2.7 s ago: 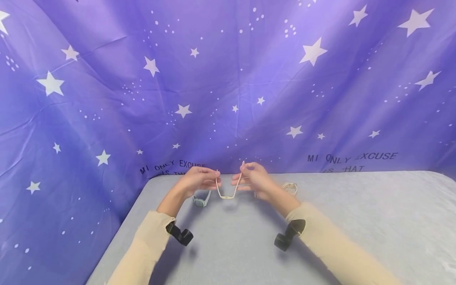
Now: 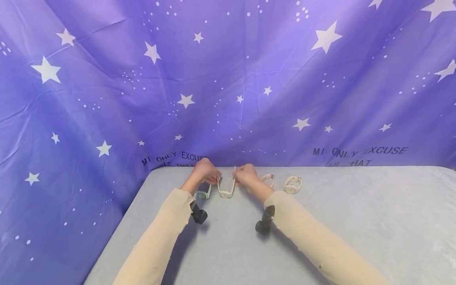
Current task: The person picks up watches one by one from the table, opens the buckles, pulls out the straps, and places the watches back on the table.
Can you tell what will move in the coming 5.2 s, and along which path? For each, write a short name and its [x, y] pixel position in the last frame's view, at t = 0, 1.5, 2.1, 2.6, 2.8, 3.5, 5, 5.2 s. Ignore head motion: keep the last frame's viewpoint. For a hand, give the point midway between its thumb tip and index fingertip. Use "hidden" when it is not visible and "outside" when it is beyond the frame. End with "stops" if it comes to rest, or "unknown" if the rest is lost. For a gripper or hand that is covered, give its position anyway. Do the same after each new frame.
left hand: [221, 177] [241, 167] [259, 179] [265, 181] [265, 182] stops
right hand: [236, 175] [260, 161] [270, 178] [275, 181] [275, 183] [274, 185] stops

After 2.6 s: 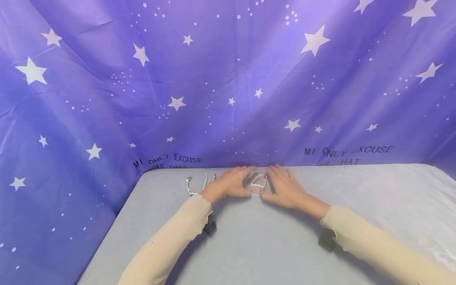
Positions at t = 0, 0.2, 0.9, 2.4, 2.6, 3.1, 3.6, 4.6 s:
pink wristwatch: [259, 184] [259, 184] [259, 184] [257, 186] [257, 186] [256, 180] [255, 171] [258, 169]
left hand: [258, 181] [258, 182] [259, 184] [258, 186] [257, 185] [255, 182] [251, 172] [258, 170]
right hand: [267, 181] [267, 183] [267, 184] [265, 185] [264, 186] [262, 181] [264, 171] [265, 166]

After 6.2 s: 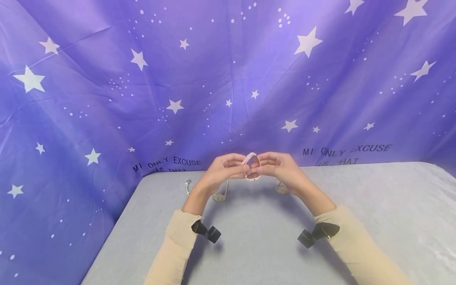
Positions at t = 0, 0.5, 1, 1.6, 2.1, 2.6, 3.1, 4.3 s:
pink wristwatch: [252, 166] [253, 169] [252, 172] [252, 174] [253, 175] stops
left hand: [251, 167] [254, 164] [259, 169] [261, 172] [260, 172] [261, 173] [260, 174] [263, 176]
right hand: [258, 167] [260, 164] [259, 167] [262, 173] [263, 172] [262, 174] [261, 175] [264, 177]

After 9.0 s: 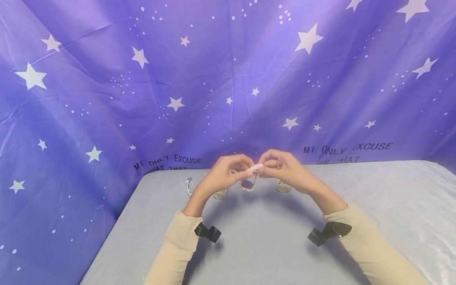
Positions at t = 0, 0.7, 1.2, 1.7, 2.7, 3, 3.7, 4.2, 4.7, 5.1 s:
right hand: [263, 169] [264, 167] [263, 162] stops

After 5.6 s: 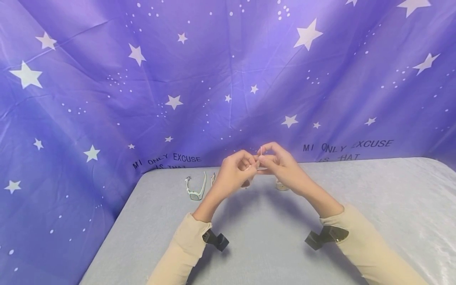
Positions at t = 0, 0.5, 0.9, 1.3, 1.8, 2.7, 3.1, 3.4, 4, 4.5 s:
right hand: [263, 158] [263, 157] [263, 157] [264, 156] [261, 155] [258, 164] stops

